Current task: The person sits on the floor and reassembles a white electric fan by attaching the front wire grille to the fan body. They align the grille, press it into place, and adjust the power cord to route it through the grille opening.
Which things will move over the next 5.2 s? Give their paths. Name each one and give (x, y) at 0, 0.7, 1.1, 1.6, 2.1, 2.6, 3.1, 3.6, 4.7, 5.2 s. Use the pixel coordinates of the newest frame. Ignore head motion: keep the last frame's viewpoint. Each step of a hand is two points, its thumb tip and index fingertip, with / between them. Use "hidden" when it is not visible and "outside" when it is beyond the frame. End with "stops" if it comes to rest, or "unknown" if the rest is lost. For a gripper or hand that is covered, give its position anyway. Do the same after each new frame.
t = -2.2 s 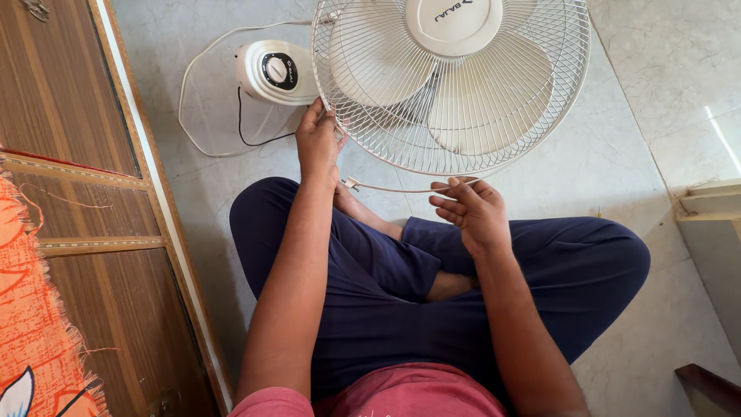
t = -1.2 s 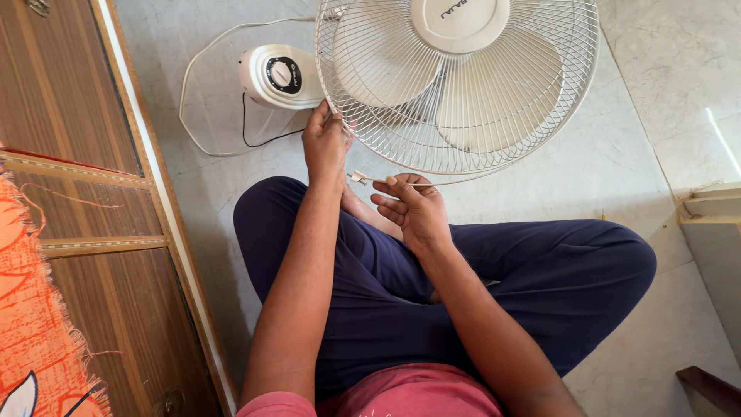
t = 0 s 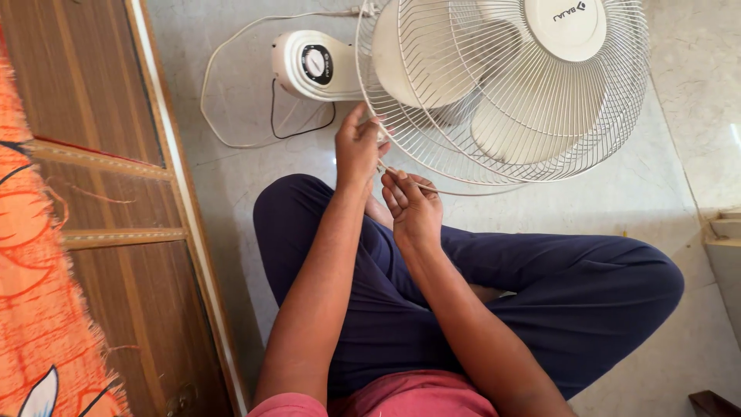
front wire fan grille with logo cap: (538, 52) (538, 52) (538, 52) (538, 52) (538, 52) (538, 52) (538, 52) outside outside outside
thin white grille rim ring: (469, 193) (499, 200) (514, 199) (530, 200) stops
left hand: (376, 121)/(371, 101) (373, 114)/(357, 99) (376, 112)/(359, 98) (375, 108)/(358, 102) (355, 93)/(365, 106) (360, 70)/(347, 71) (367, 57)/(359, 62) (363, 60)/(357, 65) (365, 60)/(351, 64) (455, 115)/(425, 91)
right hand: (405, 174)/(409, 176) (425, 207)/(424, 210) (461, 212)/(452, 211) (498, 224)/(477, 222) (720, 147)/(710, 143) (650, 126)/(696, 82) (662, 101)/(714, 87) (698, 102)/(713, 106) (655, 143)/(651, 148) (733, 134)/(735, 142)

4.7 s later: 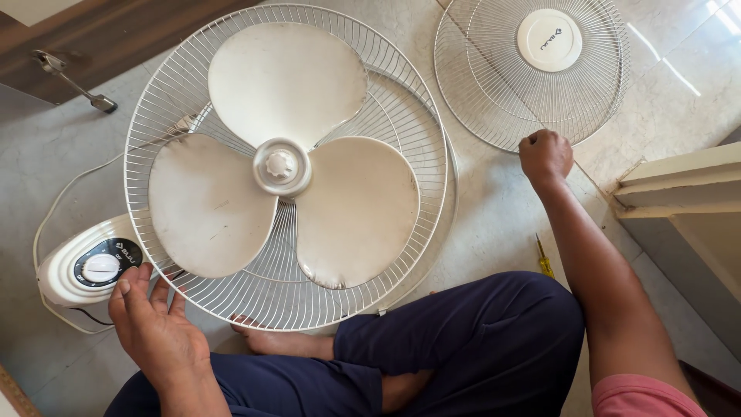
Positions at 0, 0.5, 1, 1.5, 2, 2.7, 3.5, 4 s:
front wire fan grille with logo cap: (535, 60) (558, 79) (562, 171) (626, 161) (442, 200) (268, 188) (274, 187) (276, 181)
left hand: (123, 286)/(128, 271) (213, 386)/(164, 366) (509, 194)/(516, 183) (583, 248)/(610, 225) (241, 397)/(267, 368) (125, 294)/(135, 265) (147, 283)/(140, 272) (151, 279)/(142, 270)
right hand: (529, 142)/(528, 146) (586, 137)/(592, 141) (597, 225)/(607, 224) (678, 273)/(654, 255) (647, 207)/(588, 192) (415, 123)/(428, 165) (414, 132)/(440, 166) (413, 128)/(437, 159)

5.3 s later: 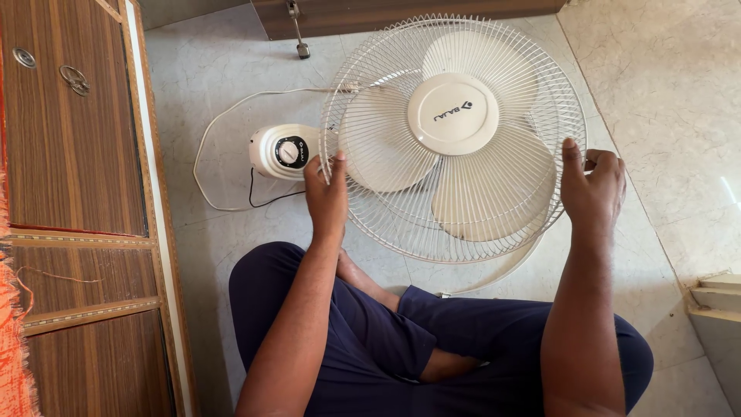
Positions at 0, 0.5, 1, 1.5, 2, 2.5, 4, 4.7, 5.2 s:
left hand: (341, 155)/(326, 155) (344, 155)/(334, 146) (342, 150)/(324, 140) (338, 140)/(318, 135) (330, 118)/(321, 116) (338, 118)/(325, 121) (332, 117)/(323, 121) (327, 135)/(295, 113) outside
right hand: (566, 142)/(585, 162) (571, 148)/(591, 123) (567, 126)/(577, 123) (545, 134)/(565, 132) (547, 130)/(576, 139) (548, 130)/(576, 144) (574, 118)/(587, 132) (604, 125)/(606, 132) (327, 255)/(311, 272)

